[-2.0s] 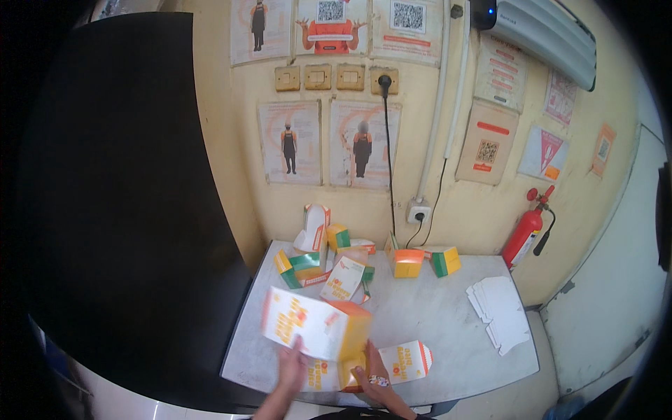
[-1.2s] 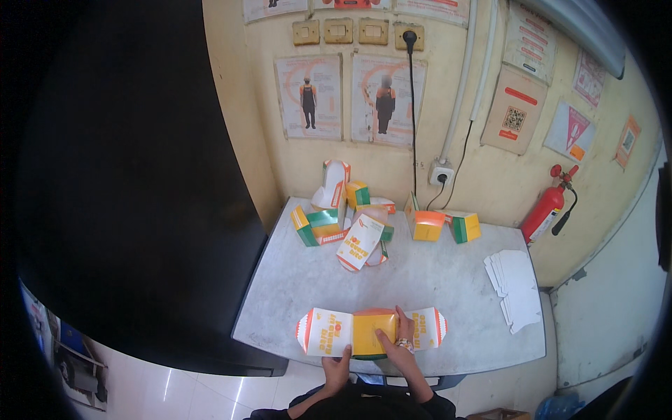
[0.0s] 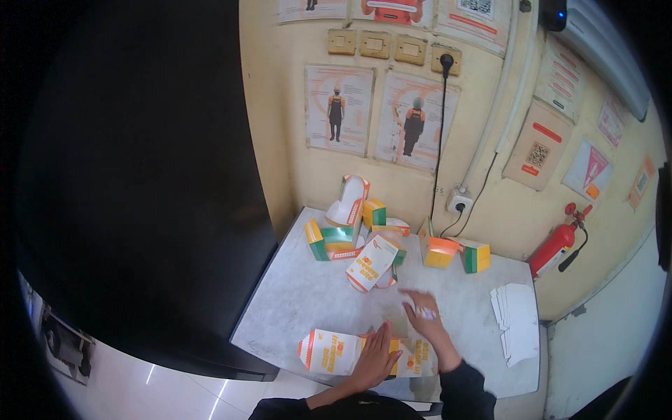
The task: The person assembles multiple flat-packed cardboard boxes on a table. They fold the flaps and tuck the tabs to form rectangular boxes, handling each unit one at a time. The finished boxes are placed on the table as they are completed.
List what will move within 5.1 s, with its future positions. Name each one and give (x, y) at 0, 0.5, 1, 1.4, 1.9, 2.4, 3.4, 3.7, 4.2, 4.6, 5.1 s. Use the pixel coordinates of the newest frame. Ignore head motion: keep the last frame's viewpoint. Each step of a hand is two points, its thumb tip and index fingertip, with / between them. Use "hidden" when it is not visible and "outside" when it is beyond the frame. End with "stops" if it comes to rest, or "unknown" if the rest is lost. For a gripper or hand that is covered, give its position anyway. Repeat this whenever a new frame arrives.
white, yellow and green food box: (373, 355) (373, 357) (355, 353) hidden hidden hidden hidden hidden hidden hidden hidden
white, yellow and green food box: (374, 261) (383, 272) (391, 359) (381, 356) (380, 357) (377, 357) (371, 360) (371, 360) hidden hidden hidden
white, yellow and green food box: (385, 277) (385, 277) (385, 277) (385, 277) (385, 277) (385, 277) (400, 329) (394, 346) (375, 355) (375, 354) (368, 359)
left hand: (399, 351)/(389, 325) (397, 355)/(392, 330) (345, 337)/(365, 317) (376, 338)/(373, 315) (396, 356)/(394, 334) (402, 361)/(409, 338) (394, 341)/(394, 329) (375, 361)/(370, 350) (339, 348)/(343, 325) (377, 347)/(369, 321) (392, 357)/(389, 335)
right hand: (399, 310)/(396, 296) (383, 275)/(374, 260) (416, 355)/(421, 345) (397, 366)/(410, 364) (409, 346)/(410, 334) (409, 319)/(408, 299) (436, 329)/(448, 303) (417, 352)/(413, 344) (366, 358)/(376, 334) (367, 361)/(374, 336) (418, 247)/(424, 237)

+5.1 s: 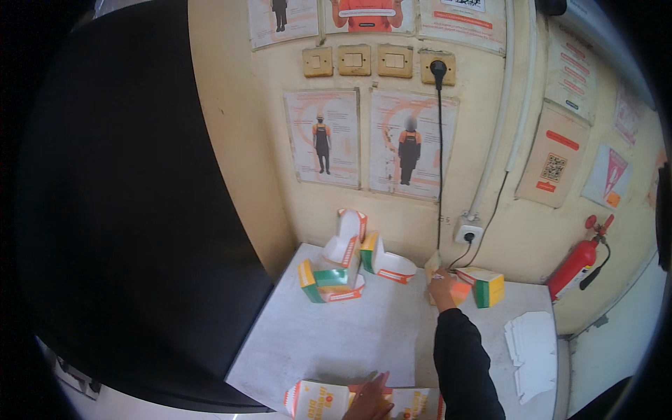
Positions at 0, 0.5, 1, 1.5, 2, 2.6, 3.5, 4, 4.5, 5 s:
white, yellow and green food box: (365, 404) (336, 405) hidden hidden hidden hidden hidden hidden hidden hidden
white, yellow and green food box: (449, 288) (386, 404) (371, 402) (370, 403) (365, 407) (323, 400) (323, 400) hidden hidden hidden
white, yellow and green food box: (484, 287) (484, 287) (484, 287) (484, 287) (484, 287) (390, 402) (366, 410) stops
left hand: (392, 403)/(389, 381) (337, 393)/(351, 362) (398, 402)/(398, 376) (395, 403)/(391, 380) (384, 408)/(383, 387) (364, 396)/(368, 383) (356, 414)/(346, 401) (330, 398)/(328, 377) (326, 414)/(314, 384) (313, 412)/(323, 402)
right hand: (425, 280)/(432, 269) (407, 410)/(417, 395) (396, 409)/(411, 402) (403, 392)/(405, 381) (470, 305)/(507, 284) outside/(439, 386) outside/(376, 409) outside/(342, 394) outside/(349, 396) outside/(350, 397)

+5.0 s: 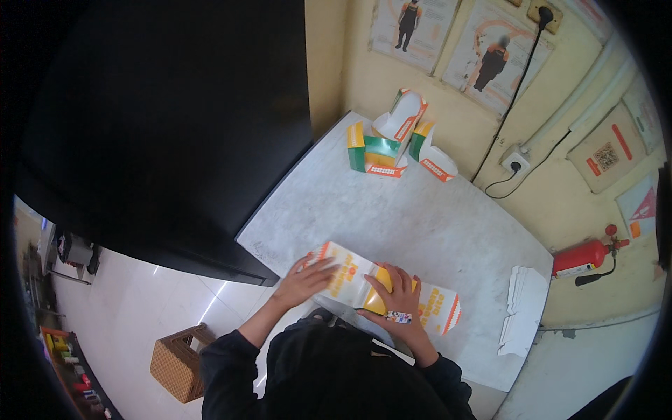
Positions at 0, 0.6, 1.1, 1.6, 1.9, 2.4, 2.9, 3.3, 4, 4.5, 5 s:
white, yellow and green food box: (430, 153) (430, 153) (430, 154) (466, 291) (446, 345) (410, 319) (397, 299) (387, 290) (378, 286) (381, 291) (380, 294)
white, yellow and green food box: (384, 148) (384, 148) (384, 148) (384, 148) (384, 148) (384, 148) (384, 148) (384, 148) (384, 148) (384, 148) (406, 147)
left hand: (323, 288)/(337, 279) (360, 272)/(357, 247) (407, 303)/(412, 274) (425, 299)/(429, 244) (409, 352)/(424, 336) (398, 317)/(410, 278) (395, 289)/(397, 272) (401, 294)/(406, 271) (405, 299)/(410, 271) (395, 211)/(398, 185) (412, 153)/(407, 139)
right hand: (360, 311)/(369, 278) (356, 310)/(371, 272) (439, 191)/(442, 174) (472, 289)/(476, 268) (491, 366)/(532, 315) (431, 329)/(440, 319) (410, 310)/(417, 303) (421, 309)/(433, 304) (417, 280)/(417, 270) (385, 283)/(398, 264) (377, 280)/(391, 263)

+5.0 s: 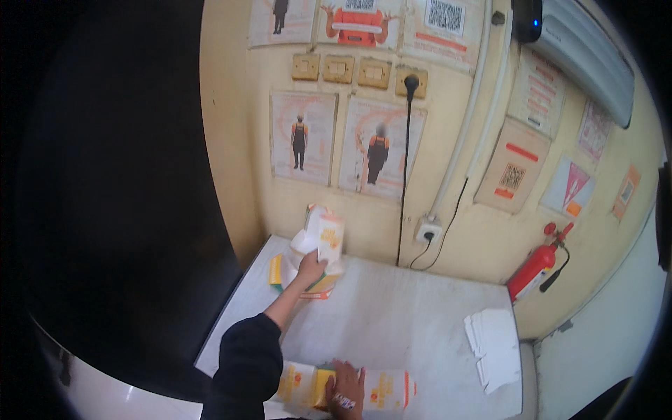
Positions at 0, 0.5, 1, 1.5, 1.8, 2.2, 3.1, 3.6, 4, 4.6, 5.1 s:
white, yellow and green food box: (336, 390) (374, 389) hidden hidden hidden hidden hidden hidden hidden hidden hidden
white, yellow and green food box: (323, 257) (327, 390) (337, 385) (335, 385) (334, 384) (335, 386) (335, 386) hidden hidden hidden hidden
white, yellow and green food box: (289, 279) (289, 279) (289, 279) (289, 279) (298, 284) (315, 337) (337, 387) (341, 390) (337, 387) (334, 374) (332, 381)
left hand: (328, 262)/(322, 250) (306, 399)/(304, 392) (288, 378)/(273, 349) (298, 362)/(295, 344) (293, 305)/(295, 296) (288, 342)/(293, 314) (292, 364)/(301, 352) (361, 391)/(362, 363) (360, 396)/(359, 365) (363, 399)/(359, 370) (333, 299)/(328, 272)
right hand: (329, 380)/(337, 362) (338, 387)/(354, 363) (328, 371)/(333, 362) (321, 374)/(327, 364) (324, 372)/(330, 358) (315, 373)/(349, 351) (353, 387)/(357, 381) (386, 388)/(408, 383) (373, 369)/(376, 367) (375, 377)/(375, 371) (363, 380)/(360, 372)

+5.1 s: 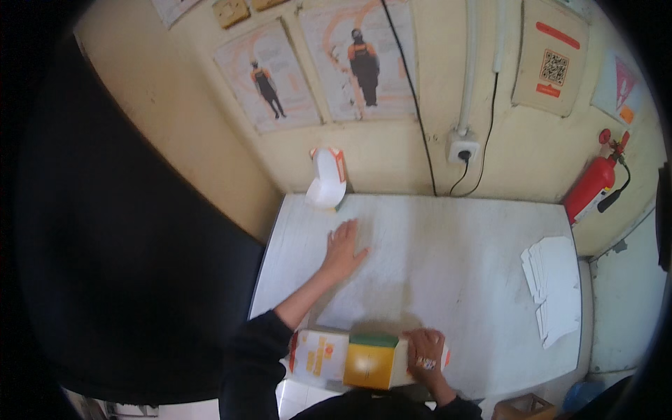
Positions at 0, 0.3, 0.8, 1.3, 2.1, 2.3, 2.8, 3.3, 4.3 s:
white, yellow and green food box: (370, 360) (370, 357) (347, 348) (347, 348) hidden hidden hidden hidden hidden
white, yellow and green food box: (328, 180) (343, 188) (434, 381) (357, 419) (367, 362) (366, 366) (367, 362) stops
left hand: (365, 255)/(352, 224) (359, 220)/(356, 210) (404, 412)/(423, 367) (367, 395)/(368, 373) (355, 337)/(353, 315) (339, 351)/(331, 325) (319, 356)/(337, 352) (347, 336)/(344, 313) (312, 315)/(306, 292)
right hand: (410, 345)/(406, 335) (410, 347)/(415, 333) (490, 400)/(488, 345) (429, 392)/(450, 355) (360, 340)/(369, 328) (360, 337)/(370, 327) (358, 334)/(370, 325) (385, 331)/(393, 317) (454, 316)/(466, 303)

